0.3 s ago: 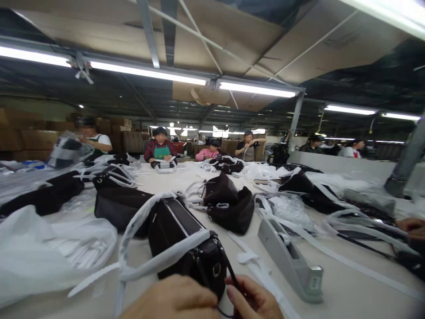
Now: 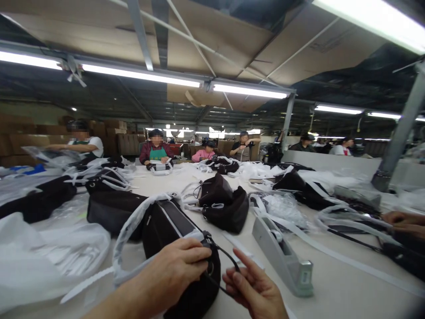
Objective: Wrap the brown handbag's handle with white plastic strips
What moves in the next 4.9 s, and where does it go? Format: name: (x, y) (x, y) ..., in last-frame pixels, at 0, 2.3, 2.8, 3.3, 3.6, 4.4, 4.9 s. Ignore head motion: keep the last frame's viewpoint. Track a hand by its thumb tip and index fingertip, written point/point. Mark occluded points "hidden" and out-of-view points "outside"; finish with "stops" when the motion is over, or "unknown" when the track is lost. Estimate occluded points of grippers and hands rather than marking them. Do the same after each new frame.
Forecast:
dark brown handbag: (176, 253) (185, 240) (184, 242) (185, 239) (183, 239) (178, 240) (173, 241)
left hand: (204, 276)/(210, 278) (228, 259)/(226, 267) (222, 265)/(232, 267) (224, 257)/(229, 273) (221, 251)/(225, 260) (219, 250)/(224, 261) (218, 251)/(222, 262)
right hand: (236, 266)/(237, 247) (248, 284)/(244, 270) unknown

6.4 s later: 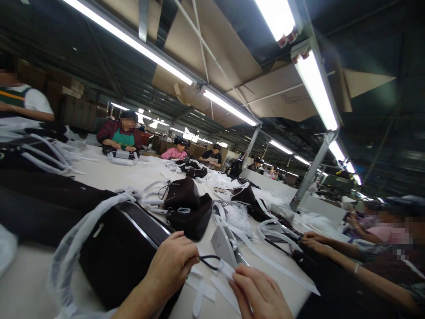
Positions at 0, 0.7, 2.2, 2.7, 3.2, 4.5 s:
white plastic strip: (231, 268) (205, 268) hidden hidden hidden hidden
left hand: (196, 257)/(194, 267) (194, 264)/(194, 270) (193, 257)/(196, 265) (189, 253)/(197, 258) (177, 264)/(195, 253) (177, 256)/(191, 251)

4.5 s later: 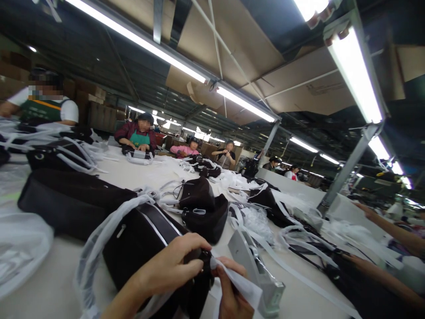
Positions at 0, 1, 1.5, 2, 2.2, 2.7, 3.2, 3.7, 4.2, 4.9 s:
dark brown handbag: (151, 253) (151, 253) (152, 257) (148, 260) (147, 258) (157, 259) (158, 258) (167, 258) (178, 259) (177, 262)
white plastic strip: (236, 280) (234, 282) (230, 277) (215, 274) (214, 274) (228, 281) (234, 295) (235, 288) (233, 287) (237, 292)
left hand: (197, 264)/(212, 259) (214, 271)/(228, 272) (210, 267)/(221, 277) (200, 283)/(219, 264) (191, 286)/(216, 265) (208, 289)/(229, 287) (211, 296)/(218, 299) (217, 286)/(221, 286) (221, 271)/(224, 288) (219, 297)/(243, 287)
right hand: (220, 266)/(219, 265) (215, 274)/(226, 256) unknown

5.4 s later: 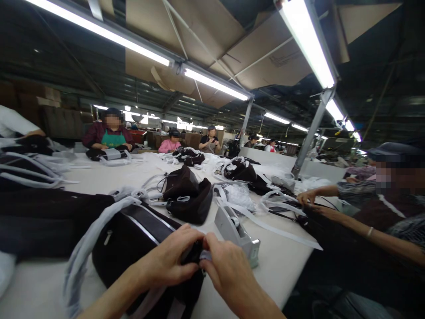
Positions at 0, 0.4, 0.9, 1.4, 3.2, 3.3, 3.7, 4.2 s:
white plastic strip: (205, 257) (224, 265) (225, 262) (226, 258) (219, 255) (214, 247) (204, 243) (211, 253)
left hand: (192, 267)/(208, 250) (197, 259)/(215, 258) (196, 259)/(211, 255) (193, 263)/(210, 249) (194, 245)/(204, 245) (195, 245)/(204, 245) (198, 243)/(202, 245) (194, 248)/(202, 249)
right hand: (210, 261)/(204, 250) (246, 253)/(238, 242) (208, 258)/(204, 253) (210, 251)/(210, 248) unknown

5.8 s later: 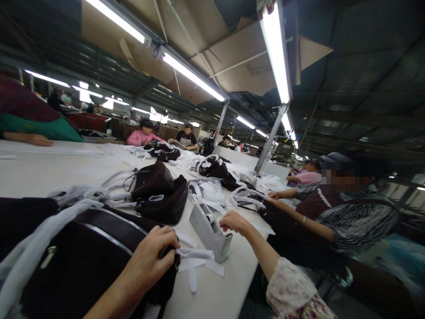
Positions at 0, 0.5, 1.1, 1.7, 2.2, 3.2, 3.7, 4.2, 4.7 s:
dark brown handbag: (96, 264) (98, 267) (98, 272) (98, 268) (94, 267) (94, 268) (91, 269) (94, 271) (94, 274)
white plastic strip: (196, 253) (198, 251) (199, 250) (197, 241) (196, 239) (199, 252) (198, 249) (197, 245) (197, 251)
left hand: (173, 250)/(176, 256) (173, 251)/(177, 255) (169, 253)/(175, 253) (169, 253)/(174, 256) (173, 248)/(171, 258) (171, 255)/(180, 237) (177, 252)/(179, 222) (166, 255)/(175, 221) (166, 255)/(175, 224)
right hand: (216, 217)/(218, 218) (230, 245)/(233, 256) (175, 264)/(175, 280) (177, 247)/(175, 262) (175, 257)/(176, 260) (180, 247)/(192, 222) (179, 246)/(194, 221) (181, 215)/(178, 207) (178, 232)/(183, 249)

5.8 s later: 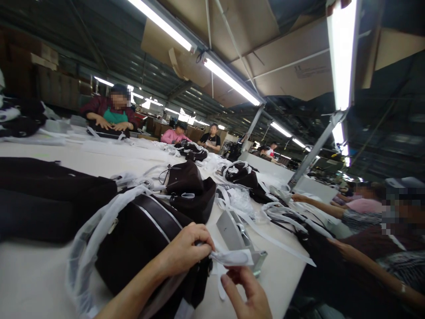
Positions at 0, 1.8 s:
dark brown handbag: (147, 250) (158, 244)
left hand: (208, 249)/(216, 258) (64, 279)/(68, 250)

